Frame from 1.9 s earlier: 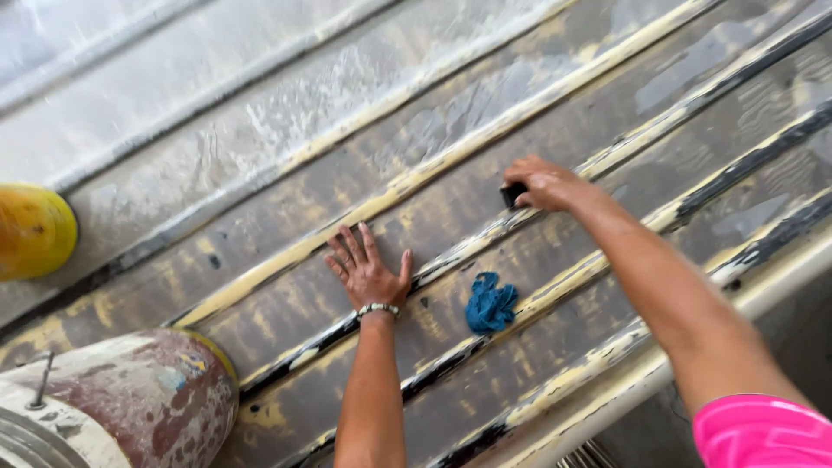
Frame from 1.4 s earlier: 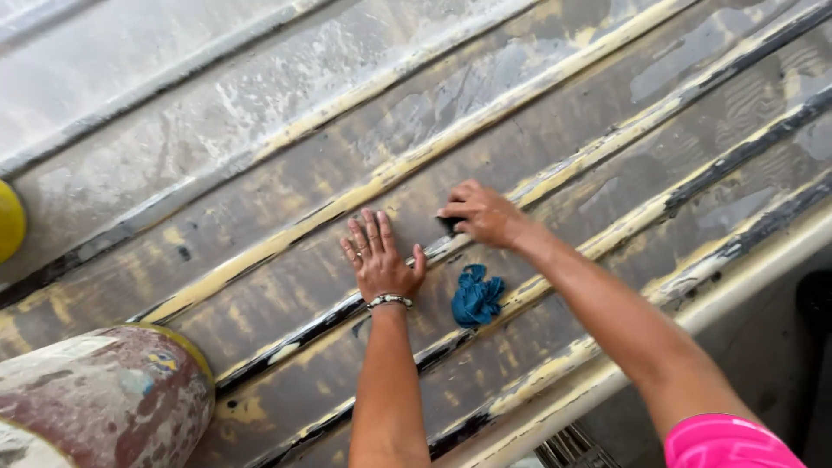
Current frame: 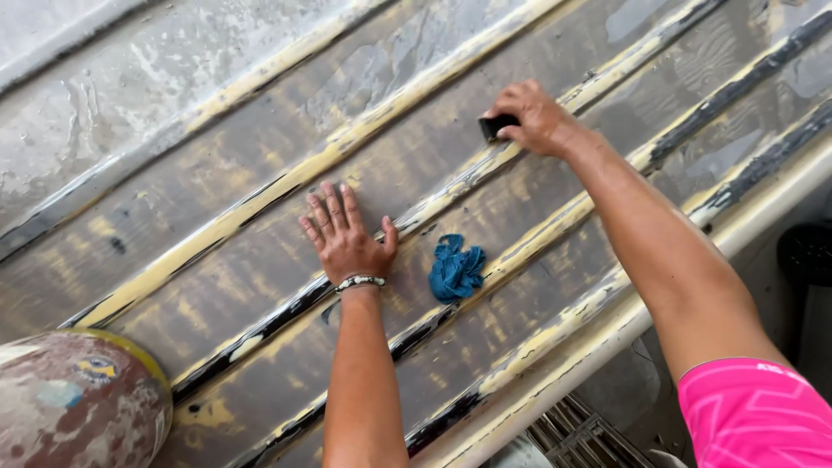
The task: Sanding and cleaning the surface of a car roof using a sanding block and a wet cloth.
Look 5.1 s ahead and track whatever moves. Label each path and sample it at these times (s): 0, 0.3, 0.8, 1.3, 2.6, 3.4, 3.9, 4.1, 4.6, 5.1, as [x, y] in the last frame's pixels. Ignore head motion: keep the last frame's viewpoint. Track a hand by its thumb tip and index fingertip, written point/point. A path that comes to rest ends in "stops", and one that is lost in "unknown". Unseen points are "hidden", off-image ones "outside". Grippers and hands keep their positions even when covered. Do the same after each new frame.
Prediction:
black sanding block: [498, 126] [382, 213] [401, 207] [456, 156] [456, 156] [416, 195] [370, 221] [418, 190] [415, 190] [370, 221]
left hand: [384, 219]/[341, 184] [371, 220]/[344, 186] [367, 225]/[349, 188] [361, 225]/[344, 190] [359, 229]/[341, 196] [361, 233]/[344, 203] [359, 230]/[348, 206] [358, 236]/[342, 205] [358, 233]/[343, 204] [355, 228]/[341, 204]
right hand: [501, 142]/[489, 125] [391, 225]/[377, 208] [404, 220]/[394, 206] [483, 181]/[501, 146] [446, 196]/[441, 179] [419, 210]/[415, 208] [377, 237]/[368, 236] [424, 207]/[419, 206] [416, 205]/[410, 202] [384, 233]/[376, 230]

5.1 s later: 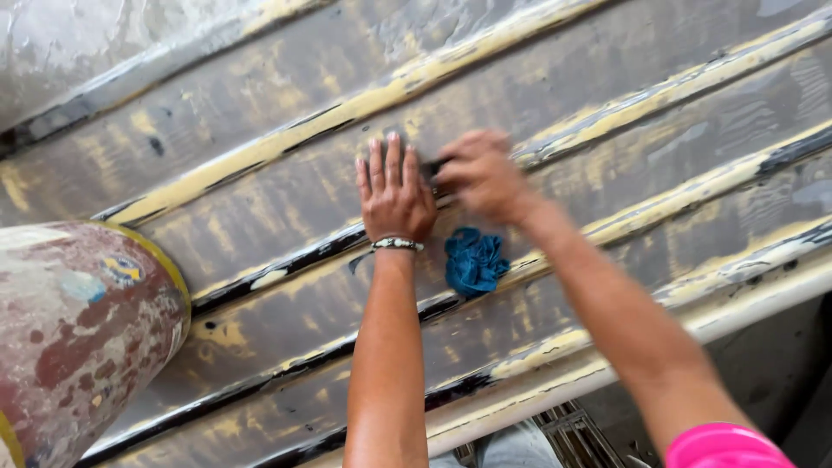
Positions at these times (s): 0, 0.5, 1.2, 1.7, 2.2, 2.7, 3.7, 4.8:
black sanding block: [434, 170] [429, 174] [486, 97] [519, 63] [559, 53] [551, 46] [473, 91] [580, 45]
left hand: [419, 176]/[410, 146] [417, 175]/[409, 141] [410, 180]/[394, 129] [415, 180]/[402, 132] [444, 144]/[446, 99] [426, 110]/[411, 59] stops
right hand: [449, 188]/[442, 183] [439, 190]/[430, 184] [486, 110]/[481, 103] [520, 68]/[513, 70] [569, 56]/[554, 54] [545, 55]/[530, 51] [497, 85]/[485, 72] [592, 30]/[593, 30]

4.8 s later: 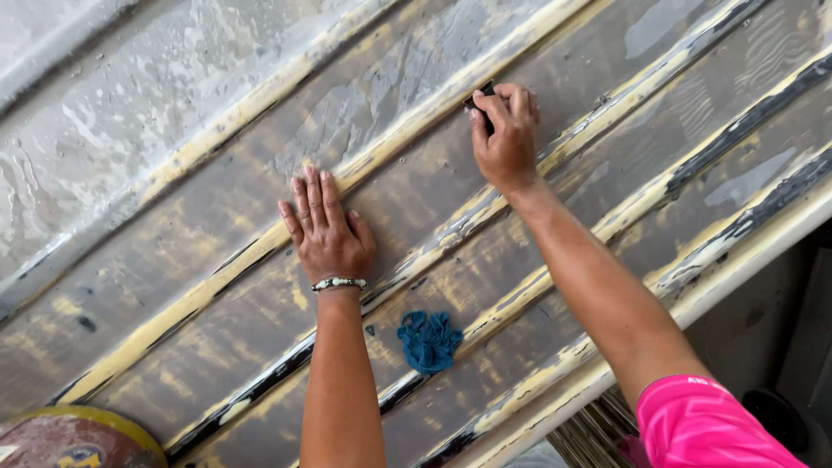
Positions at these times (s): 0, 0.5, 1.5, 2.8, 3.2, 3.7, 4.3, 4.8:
black sanding block: [482, 104] [539, 68] [480, 92] [496, 88] [484, 129] [548, 108] [478, 145] [500, 126]
left hand: [351, 214]/[323, 172] [351, 214]/[323, 172] [354, 205]/[325, 162] [356, 203]/[329, 160] [353, 206]/[324, 162] [351, 208]/[320, 165] [345, 201]/[316, 155] [344, 194]/[315, 147]
right hand: [487, 97]/[488, 96] [530, 64]/[533, 63] [473, 102]/[479, 102] [493, 99]/[498, 90] [482, 139]/[484, 140] [543, 105]/[551, 109] [473, 151]/[484, 135] [504, 130]/[510, 114]

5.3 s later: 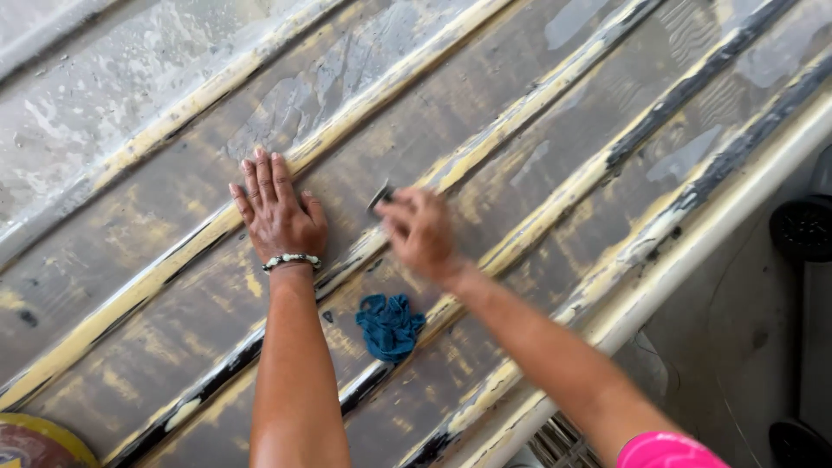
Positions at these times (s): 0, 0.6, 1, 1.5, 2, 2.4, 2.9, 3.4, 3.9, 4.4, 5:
black sanding block: [382, 200] [455, 344] [402, 396] [361, 430] outside [312, 441] [325, 416] outside [91, 450] [318, 180] [326, 203]
blue cloth: [389, 325] [391, 359] [384, 456] outside outside outside outside outside outside [86, 284] [317, 89]
left hand: [305, 195]/[273, 153] [405, 362]/[382, 329] [377, 444]/[373, 432] outside outside outside outside outside outside/[80, 439] [92, 266]/[79, 279] [320, 99]/[308, 63]
right hand: [382, 220]/[378, 204] [460, 338]/[458, 326] [390, 381]/[382, 372] [320, 440]/[312, 457] outside/[293, 463] [303, 438]/[304, 423] [316, 409]/[316, 396] outside/[143, 446] outside/[71, 448] [318, 199]/[312, 173] [310, 196]/[306, 170]

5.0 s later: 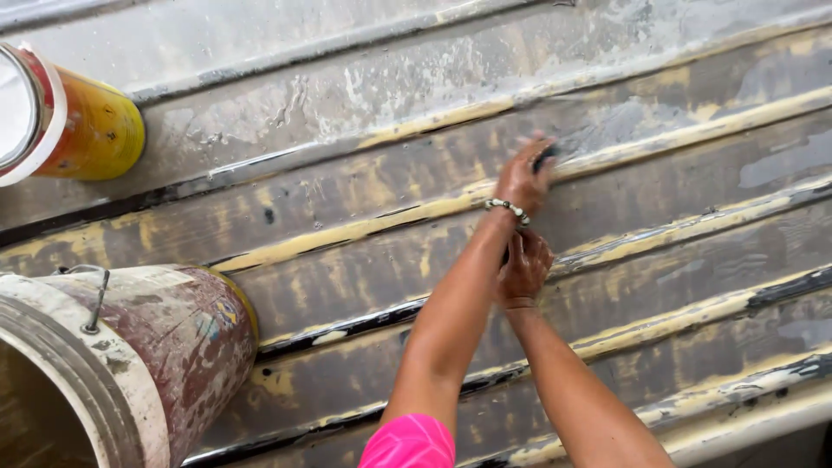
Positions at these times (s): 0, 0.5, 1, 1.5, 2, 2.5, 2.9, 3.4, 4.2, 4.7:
black sanding block: [508, 247] [509, 229] [515, 228] [511, 226] [516, 229] [525, 229] [521, 246] [516, 240] [621, 95] [661, 85]
blue cloth: [543, 157] [399, 176] [459, 185] [498, 224] [577, 295] [456, 184] [613, 194] [557, 169] stops
left hand: [539, 164]/[547, 135] [398, 171]/[366, 145] [439, 204]/[446, 177] [486, 245]/[489, 219] [566, 284]/[557, 286] [440, 191]/[416, 162] [582, 196]/[581, 175] [479, 205]/[455, 167] stops
right hand: [497, 235]/[507, 215] [503, 236]/[510, 216] [506, 238]/[513, 218] [504, 241]/[513, 222] [514, 242]/[524, 223] [517, 239]/[526, 219] [506, 251]/[516, 233] [512, 252]/[518, 231] [595, 98]/[597, 98] [657, 82]/[662, 80]

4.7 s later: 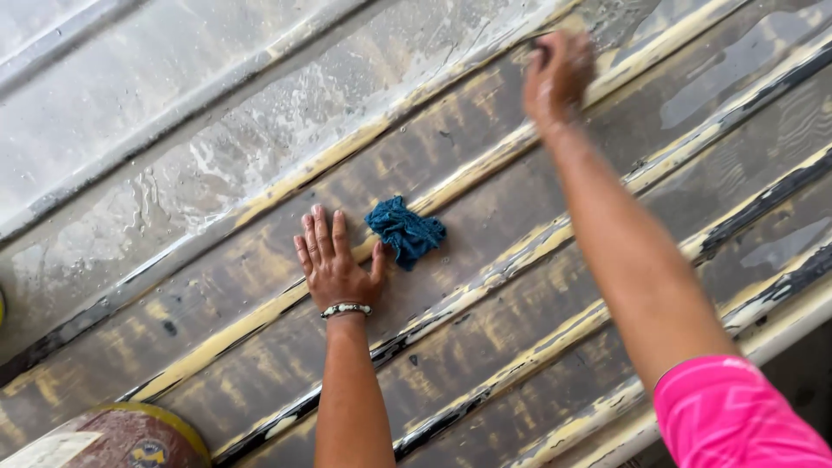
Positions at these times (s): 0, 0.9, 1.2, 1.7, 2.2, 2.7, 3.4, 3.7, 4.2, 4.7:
black sanding block: [541, 52] [521, 56] [523, 63] [506, 66] [503, 84] [506, 116] [536, 105] [487, 136] [512, 114] [434, 174]
right hand: [536, 50]/[540, 46] [501, 72]/[502, 61] [523, 62]/[529, 51] [520, 62]/[518, 58] [495, 97]/[493, 83] [512, 113]/[511, 102] [537, 116]/[521, 103] [501, 144]/[489, 136] [513, 133]/[507, 134] [445, 181]/[440, 183]

